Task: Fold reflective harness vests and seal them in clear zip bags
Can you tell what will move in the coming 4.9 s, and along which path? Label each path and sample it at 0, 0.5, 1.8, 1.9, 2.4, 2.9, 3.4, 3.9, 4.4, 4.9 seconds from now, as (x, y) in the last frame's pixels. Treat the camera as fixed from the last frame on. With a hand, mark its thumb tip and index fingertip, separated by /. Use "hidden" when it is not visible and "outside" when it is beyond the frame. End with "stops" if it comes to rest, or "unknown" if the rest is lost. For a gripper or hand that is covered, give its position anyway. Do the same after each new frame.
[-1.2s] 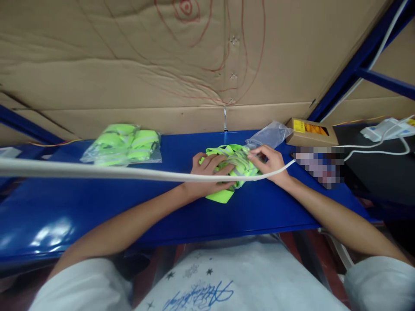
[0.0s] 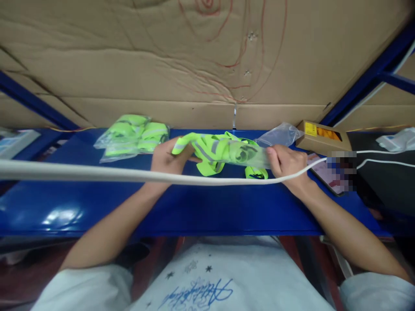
neon green reflective harness vest: (211, 149) (204, 132) (224, 140) stops
clear zip bag: (246, 155) (315, 106) (262, 126) stops
neon green reflective harness vest: (126, 128) (126, 128) (232, 174) (240, 167) (246, 161) (248, 160) (245, 167) stops
clear zip bag: (121, 131) (121, 131) (220, 176) (231, 168) (238, 161) (239, 160) (239, 169) stops
left hand: (201, 149)/(200, 151) (191, 140)/(187, 131) (215, 155)/(206, 159) (217, 155)/(213, 156) (219, 169)/(216, 157) (221, 168)/(215, 163) (228, 183)/(225, 183) (225, 194)/(216, 196) (222, 196)/(223, 197) (230, 188)/(229, 196)
right hand: (268, 151)/(270, 161) (312, 123)/(321, 119) (251, 164)/(242, 156) (254, 159)/(249, 157) (261, 154)/(252, 154) (262, 153)/(273, 159) (264, 152)/(267, 165) (262, 157)/(267, 146) (234, 190)/(235, 193) (229, 190)/(231, 195)

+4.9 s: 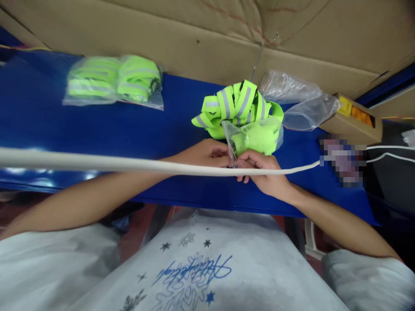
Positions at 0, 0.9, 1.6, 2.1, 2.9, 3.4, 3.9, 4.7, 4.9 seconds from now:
neon green reflective harness vest: (256, 139) (255, 141) (249, 142) (242, 144) (251, 141) (255, 119) (250, 125) (248, 155) (248, 155)
clear zip bag: (251, 140) (251, 144) (251, 147) (237, 146) (249, 141) (276, 119) (296, 110) (319, 88) (317, 86)
left hand: (238, 163)/(234, 171) (243, 167)/(236, 176) (246, 174)/(238, 182) (223, 160)/(210, 168) unknown
right hand: (237, 165)/(237, 170) (241, 173)/(243, 180) (246, 177)/(248, 181) (269, 149)/(264, 153) (276, 141)/(279, 146) (326, 108)/(318, 121) (357, 91)/(345, 107) (297, 126)/(310, 93) (301, 134)/(311, 98)

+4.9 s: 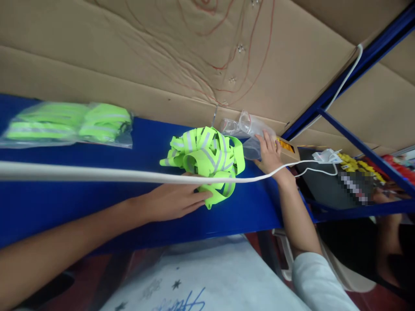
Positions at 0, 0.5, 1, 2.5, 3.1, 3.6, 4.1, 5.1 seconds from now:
clear zip bag: (237, 127) (238, 127) (237, 118) (210, 127) (195, 133) (217, 123) (257, 113) (246, 135)
clear zip bag: (250, 149) (248, 135) (242, 122) (206, 141) (196, 139) (218, 130) (260, 117) (261, 153)
clear zip bag: (256, 129) (253, 121) (239, 117) (197, 124) (198, 137) (219, 133) (258, 115) (253, 138)
left hand: (203, 200)/(212, 198) (200, 198)/(209, 197) (199, 193)/(206, 192) (197, 138)/(194, 133) (197, 142)/(183, 124) (176, 116)/(198, 126) (208, 161)/(211, 156) unknown
right hand: (255, 160)/(255, 136) (254, 141)/(249, 130) (246, 124)/(244, 106) (231, 156)/(210, 111) (204, 152)/(193, 132) (218, 123)/(216, 121) (271, 122)/(266, 113) (239, 159)/(241, 140)

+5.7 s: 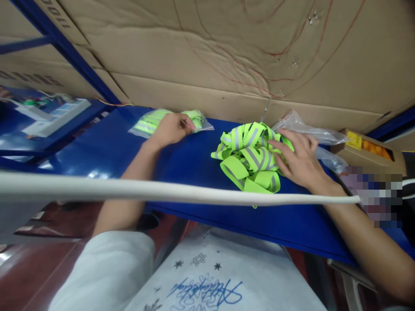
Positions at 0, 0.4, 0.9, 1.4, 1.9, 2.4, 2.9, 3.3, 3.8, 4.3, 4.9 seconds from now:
neon green reflective harness vest: (192, 121) (210, 130) (214, 139) (212, 134) (238, 112) (251, 128) stops
clear zip bag: (195, 122) (208, 132) (214, 137) (211, 134) (200, 130) (192, 94) (367, 105) (311, 132) (323, 132) stops
neon green reflective harness vest: (150, 122) (150, 122) (150, 122) (150, 122) (150, 122) (150, 122) (150, 122) (150, 122) (150, 122) (161, 112) (266, 148)
clear zip bag: (148, 124) (148, 124) (148, 124) (148, 124) (148, 124) (148, 124) (148, 124) (148, 124) (148, 124) (159, 114) (265, 151)
left hand: (196, 130)/(192, 129) (212, 130)/(209, 128) (217, 126)/(209, 124) (215, 145)/(213, 110) (204, 134)/(201, 122) (191, 106)/(181, 93) (295, 176)/(306, 141) (270, 185)/(272, 173) (207, 136)/(207, 114) (158, 113)/(153, 115) (245, 146)/(260, 163)
right hand: (278, 155)/(267, 143) (223, 139)/(207, 129) (227, 142)/(220, 136) (227, 139)/(230, 146) (273, 98)/(274, 114) (293, 160)/(278, 144) (357, 122)/(357, 100) (304, 146)/(320, 122) (295, 148)/(295, 134) (296, 149)/(299, 127) (253, 183)/(253, 177)

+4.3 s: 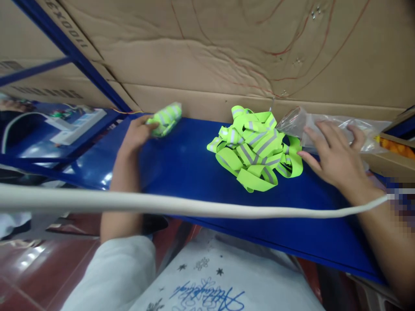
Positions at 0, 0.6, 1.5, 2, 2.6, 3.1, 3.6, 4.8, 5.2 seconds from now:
neon green reflective harness vest: (165, 119) (268, 153) (270, 156) (273, 154) (279, 155) (279, 155) (283, 164) (273, 174) (275, 175)
clear zip bag: (163, 121) (263, 158) (267, 156) (268, 156) (273, 156) (274, 156) (281, 163) (270, 174) (272, 174)
left hand: (163, 120)/(159, 122) (247, 150)/(263, 167) (264, 177)/(259, 175) (266, 179)/(256, 182) (262, 177)/(255, 184) (260, 178)/(252, 186) (251, 178)/(243, 189) (259, 179)/(255, 168) (258, 182)/(255, 166)
right hand: (302, 151)/(305, 128) (256, 188)/(255, 183) (266, 168)/(262, 167) (257, 173)/(258, 176) (260, 174)/(259, 176) (259, 175)/(261, 177) (294, 158)/(293, 162) (301, 151)/(298, 160) (306, 150)/(304, 165)

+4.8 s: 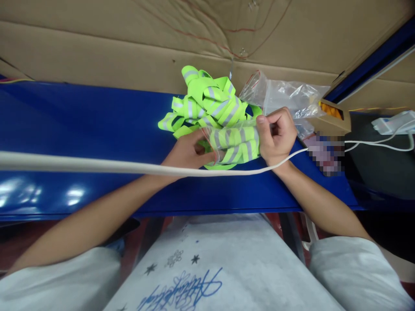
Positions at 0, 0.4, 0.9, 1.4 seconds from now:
neon green reflective harness vest: (235, 143) (234, 144) (210, 109) (205, 107)
clear zip bag: (232, 143) (231, 144) (266, 112) (307, 79)
left hand: (225, 154)/(221, 143) (224, 158)/(220, 141) (204, 119)/(194, 115) (201, 126)/(176, 138)
right hand: (262, 116)/(261, 128) (267, 114)/(266, 132) (307, 85)/(296, 98) (346, 74)/(333, 71)

